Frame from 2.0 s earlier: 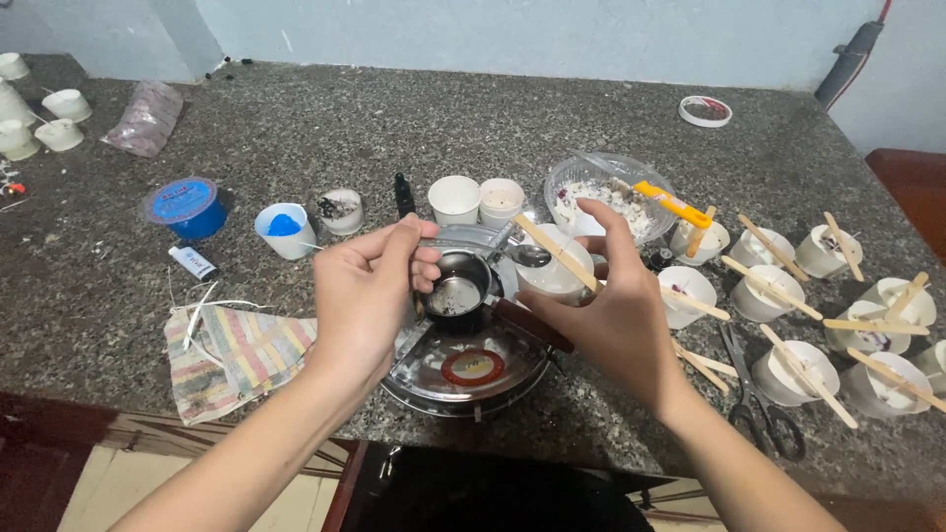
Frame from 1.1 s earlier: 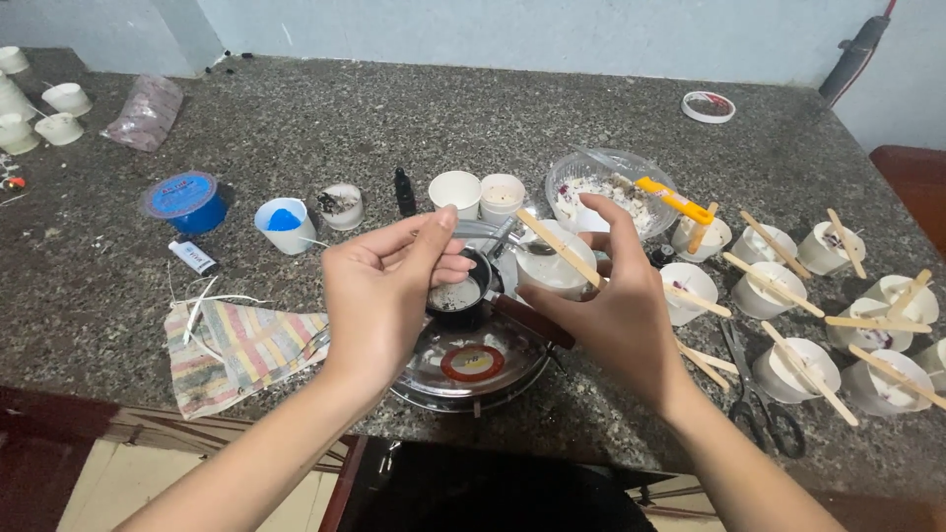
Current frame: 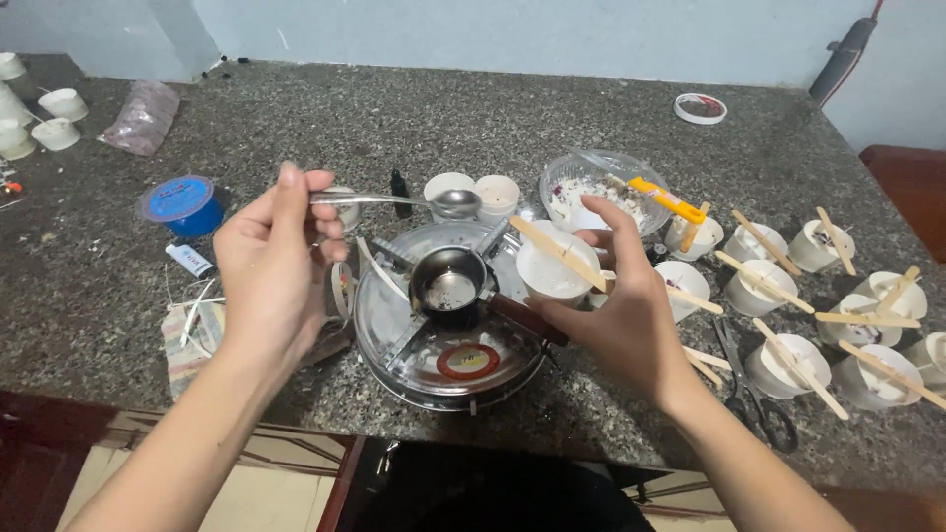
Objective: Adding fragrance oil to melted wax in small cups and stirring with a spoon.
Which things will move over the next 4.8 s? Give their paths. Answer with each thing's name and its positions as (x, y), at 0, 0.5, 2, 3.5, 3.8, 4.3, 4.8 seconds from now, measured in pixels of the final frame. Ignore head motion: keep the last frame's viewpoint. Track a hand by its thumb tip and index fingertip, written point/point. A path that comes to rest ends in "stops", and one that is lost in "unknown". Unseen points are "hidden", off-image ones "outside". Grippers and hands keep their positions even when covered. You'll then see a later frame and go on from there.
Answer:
metal spoon: (396, 199) (387, 243) (456, 248) (509, 271) (475, 248) (390, 241) (405, 257)
white paper cup with wooden stick: (557, 266) (560, 279) (539, 283) (546, 296) (550, 294) (556, 282) (554, 280)
left hand: (294, 171)/(333, 180) (336, 211)/(364, 224) (385, 200)/(412, 220) (474, 210)/(502, 253) (398, 186)/(435, 220) (333, 200)/(361, 221) (355, 216)/(381, 240)
right hand: (533, 303)/(584, 200) (537, 311)/(579, 213) (513, 318)/(556, 216) (528, 332)/(556, 230) (531, 333)/(559, 229) (533, 320)/(578, 218) (531, 317)/(575, 216)

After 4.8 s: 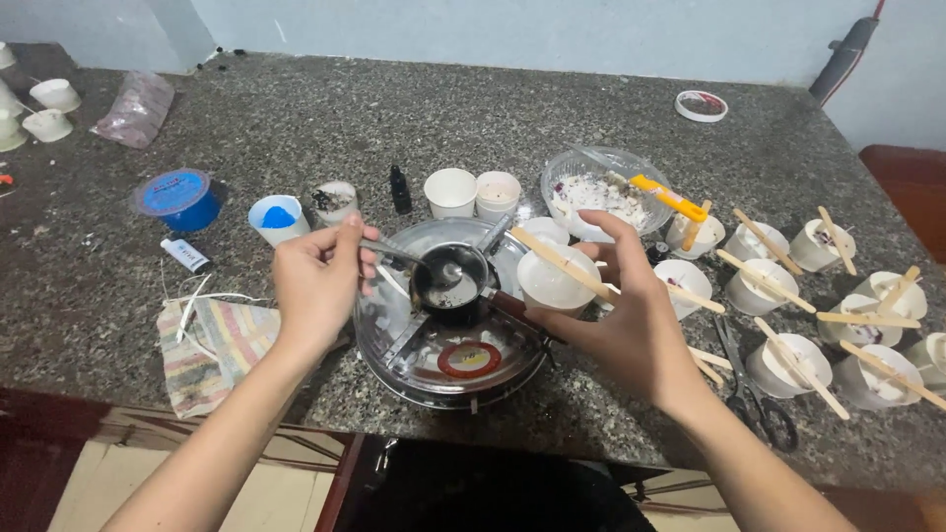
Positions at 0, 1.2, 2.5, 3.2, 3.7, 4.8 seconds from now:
metal spoon: (406, 256) (473, 253) (481, 248) (408, 214) (398, 238) (397, 236)
white paper cup with wooden stick: (557, 281) (546, 295) (549, 300) (596, 288) (666, 331) (651, 377)
left hand: (356, 214)/(381, 238) (420, 190)/(440, 218) (454, 172)/(464, 210) (350, 150)/(377, 180) (352, 175)/(373, 208) (350, 177)/(371, 206)
right hand: (534, 318)/(580, 216) (527, 335)/(557, 226) (532, 338)/(559, 228) (573, 327)/(620, 227) (641, 354)/(688, 275) (623, 402)/(657, 308)

